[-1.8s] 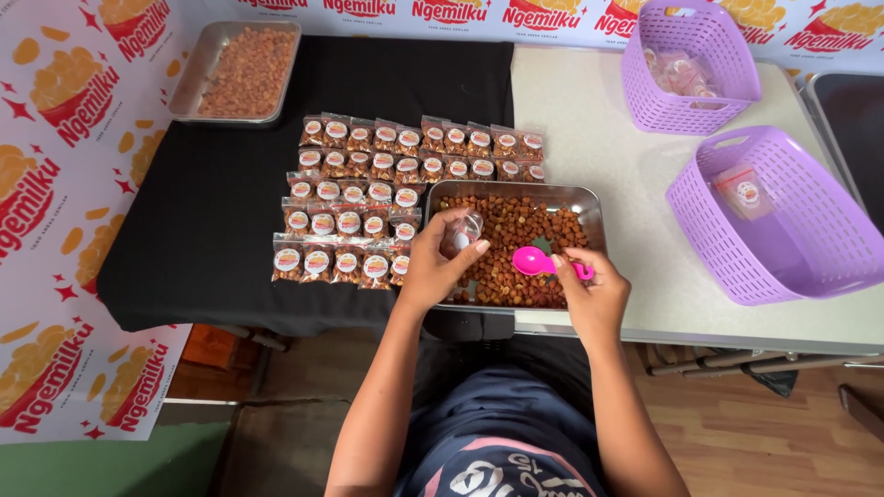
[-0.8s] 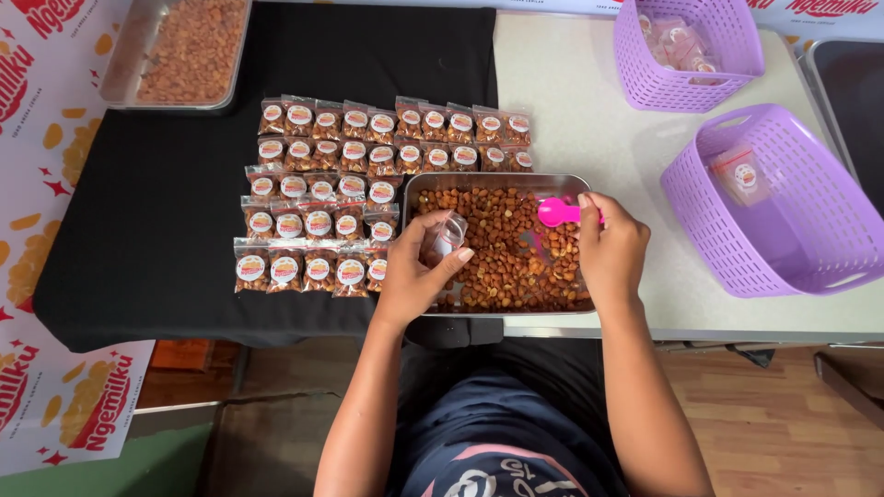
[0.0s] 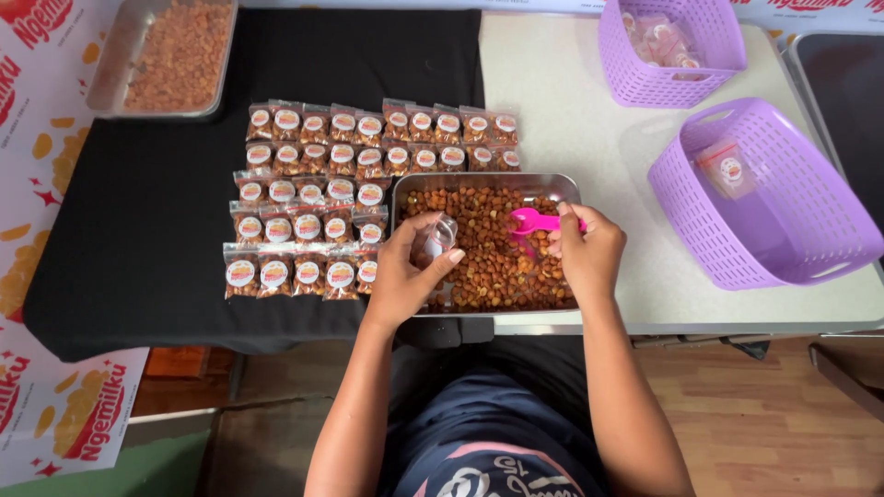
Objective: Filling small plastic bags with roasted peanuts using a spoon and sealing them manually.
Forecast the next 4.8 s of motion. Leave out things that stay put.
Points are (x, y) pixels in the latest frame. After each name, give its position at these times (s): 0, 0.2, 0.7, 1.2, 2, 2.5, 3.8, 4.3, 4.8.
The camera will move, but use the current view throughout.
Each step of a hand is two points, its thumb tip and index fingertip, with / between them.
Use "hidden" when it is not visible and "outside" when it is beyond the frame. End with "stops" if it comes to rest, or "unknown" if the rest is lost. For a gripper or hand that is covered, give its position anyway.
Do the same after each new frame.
pink plastic measuring spoon: (541, 222) (541, 221) (540, 219) (514, 236) (474, 254) (521, 238) stops
right hand: (566, 213)/(559, 208) (569, 211)/(563, 207) (571, 209)/(567, 204) (539, 235)/(539, 229) (472, 275)/(471, 264) (532, 246)/(536, 240) (542, 236)/(540, 228) (545, 234)/(541, 224) (549, 233)/(543, 226)

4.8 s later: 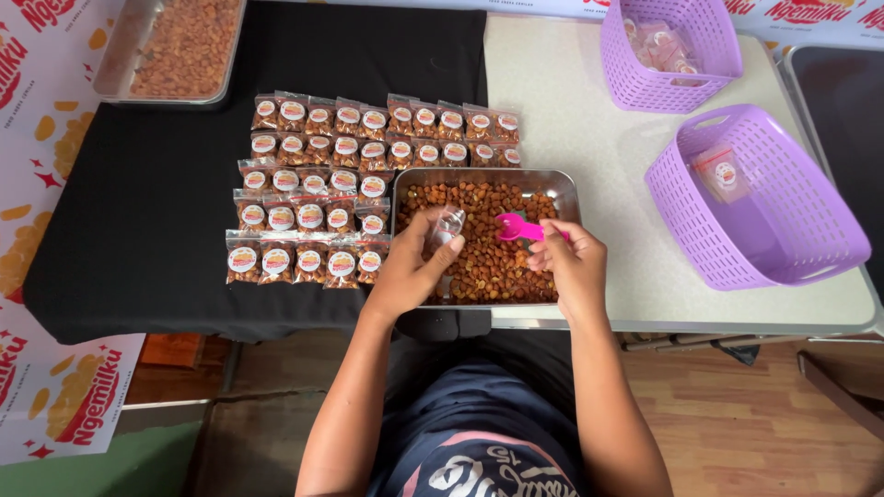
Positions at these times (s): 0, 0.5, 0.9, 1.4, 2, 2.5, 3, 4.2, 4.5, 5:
pink plastic measuring spoon: (525, 229) (520, 233) (521, 225) (511, 230) (500, 241) (492, 235) (534, 219) (544, 226) (524, 227) (523, 228)
small clear plastic bag: (443, 232) (448, 235) (452, 242) (454, 242) (454, 244) (455, 241) (458, 251) (436, 238) stops
left hand: (455, 241)/(452, 219) (463, 248)/(453, 221) (468, 256)/(461, 221) (469, 260)/(459, 224) (471, 261)/(462, 221) (468, 263)/(459, 219) (466, 268)/(456, 220) (454, 245)/(450, 216) stops
right hand: (548, 228)/(543, 221) (547, 230)/(541, 224) (556, 226)/(548, 218) (538, 242)/(531, 226) (522, 262)/(515, 240) (518, 261)/(504, 246) (560, 241)/(554, 223) (557, 230)/(552, 220) (537, 234)/(532, 226) (544, 229)/(538, 221)

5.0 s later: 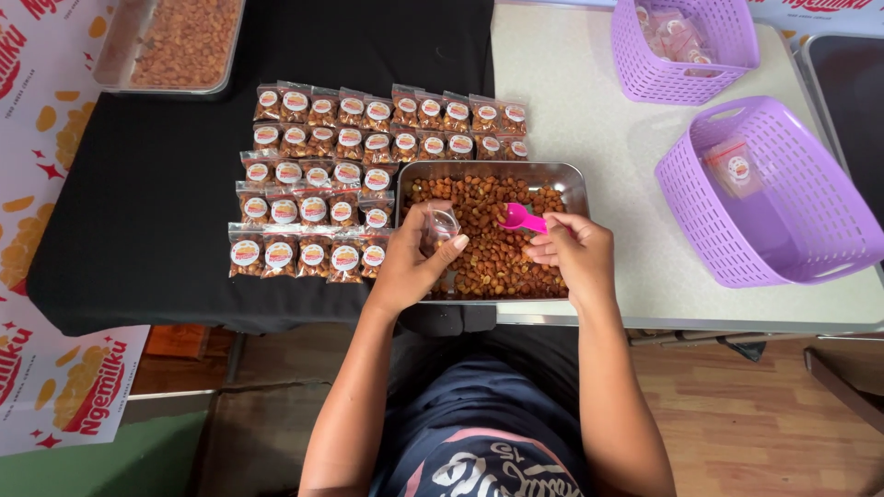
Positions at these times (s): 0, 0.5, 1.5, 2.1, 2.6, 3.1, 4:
pink plastic measuring spoon: (529, 221) (530, 215) (500, 223) (529, 204) (519, 216) (523, 217) (537, 209)
small clear plastic bag: (439, 231) (443, 231) (450, 236) (459, 238) (458, 240) (457, 230) (449, 234)
left hand: (460, 236)/(451, 208) (464, 241)/(455, 214) (474, 251)/(463, 214) (472, 260)/(464, 207) (473, 260)/(467, 217) (460, 247)/(462, 201) (465, 238)/(467, 197)
right hand: (550, 222)/(544, 214) (563, 220)/(554, 212) (536, 239)/(524, 218) (565, 226)/(557, 206) (544, 227)/(538, 214) (547, 227)/(541, 214) (551, 227)/(547, 208)

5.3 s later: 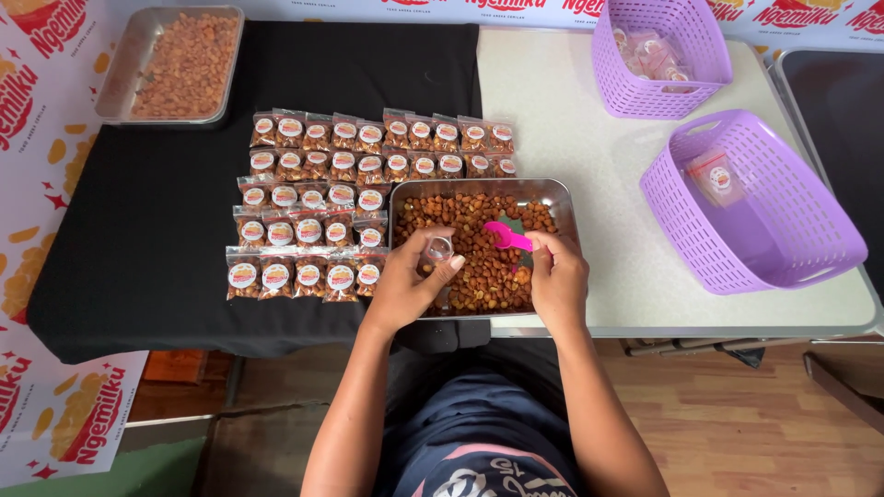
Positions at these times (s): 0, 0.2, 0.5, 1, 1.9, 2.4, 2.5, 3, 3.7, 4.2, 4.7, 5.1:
pink plastic measuring spoon: (514, 239) (510, 237) (513, 237) (511, 237) (505, 233) (471, 254) (471, 256) (486, 246) (512, 235) stops
small clear plastic bag: (437, 254) (439, 255) (436, 253) (438, 253) (440, 256) (439, 260) (439, 260) (440, 259) (452, 262) (438, 246) (436, 256) (433, 255)
left hand: (456, 259)/(452, 232) (461, 267)/(453, 232) (457, 260)/(447, 228) (457, 261)/(447, 229) (461, 265)/(454, 237) (465, 271)/(454, 243) (462, 273)/(451, 245) (450, 276)/(450, 227) (464, 282)/(455, 233) (439, 256)/(431, 209) (460, 266)/(461, 236) (454, 260)/(447, 221)
right hand: (537, 246)/(524, 234) (533, 243)/(522, 232) (536, 246)/(525, 235) (536, 246)/(526, 235) (541, 252)/(532, 234) (507, 276)/(493, 253) (509, 275)/(492, 258) (538, 263)/(519, 246) (542, 242)/(539, 228) (543, 238)/(540, 228) (539, 243)/(536, 231) (539, 244)/(535, 230)

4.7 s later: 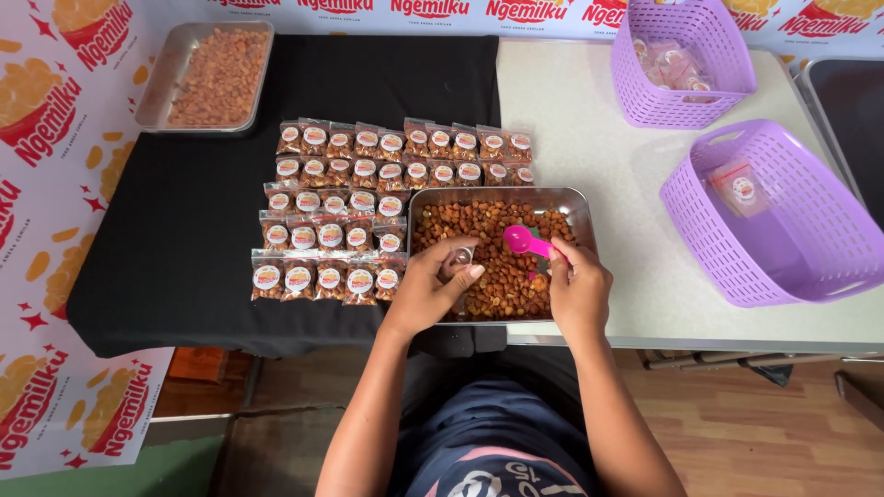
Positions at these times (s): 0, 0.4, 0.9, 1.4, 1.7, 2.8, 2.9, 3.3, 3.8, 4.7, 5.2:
pink plastic measuring spoon: (532, 244) (532, 244) (533, 245) (532, 243) (538, 238) (546, 250) (539, 250) (549, 248) (549, 255) (543, 258) (540, 257)
left hand: (479, 271)/(480, 242) (473, 266)/(467, 227) (468, 264)/(455, 244) (476, 267)/(460, 233) (482, 268)/(473, 240) (466, 259)/(468, 250) (463, 258)/(474, 250) (473, 268)/(458, 245) (474, 266)/(469, 240) (476, 267)/(470, 245) (484, 278)/(473, 247)
right hand: (558, 250)/(555, 238) (558, 252)/(554, 237) (557, 252)/(554, 238) (560, 253)/(571, 234) (563, 249)/(570, 241) (570, 250)/(568, 240) (563, 250)/(560, 241) (570, 250)/(572, 244) (574, 245)/(574, 239) (577, 248)/(579, 235) (580, 246)/(583, 235)

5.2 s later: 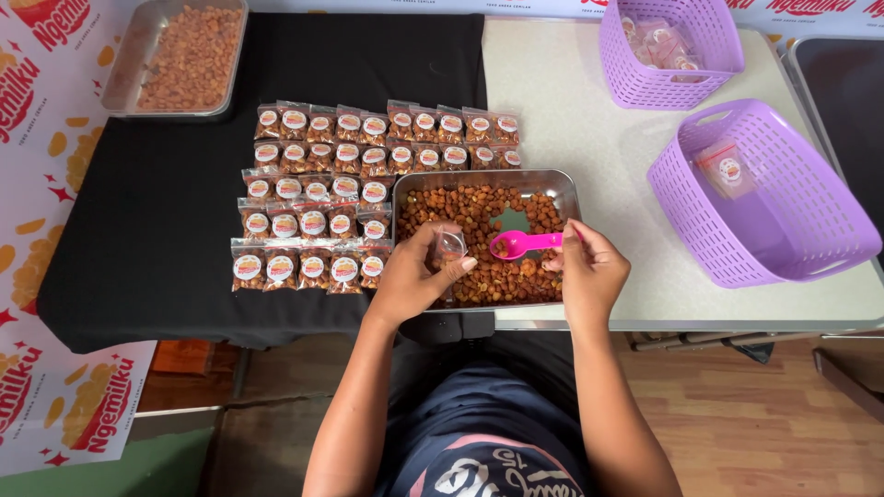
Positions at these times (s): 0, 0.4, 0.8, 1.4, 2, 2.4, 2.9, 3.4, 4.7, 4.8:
pink plastic measuring spoon: (528, 243) (523, 230) (494, 239) (474, 247) (521, 228) (525, 232) (529, 231) (530, 239) (521, 235) (521, 235)
left hand: (471, 265)/(459, 233) (472, 266)/(462, 243) (471, 266)/(461, 244) (469, 267)/(459, 237) (468, 267)/(461, 243) (459, 255)/(460, 232) (459, 254)/(446, 245) (449, 240)/(461, 233) (460, 247)/(453, 240) (459, 247)/(453, 240)
right hand: (568, 231)/(570, 220) (570, 226)/(575, 211) (533, 245)/(539, 228) (499, 263)/(495, 251) (561, 234)/(563, 224) (560, 232)/(561, 223) (562, 233)/(562, 225) (554, 233)/(554, 228) stops

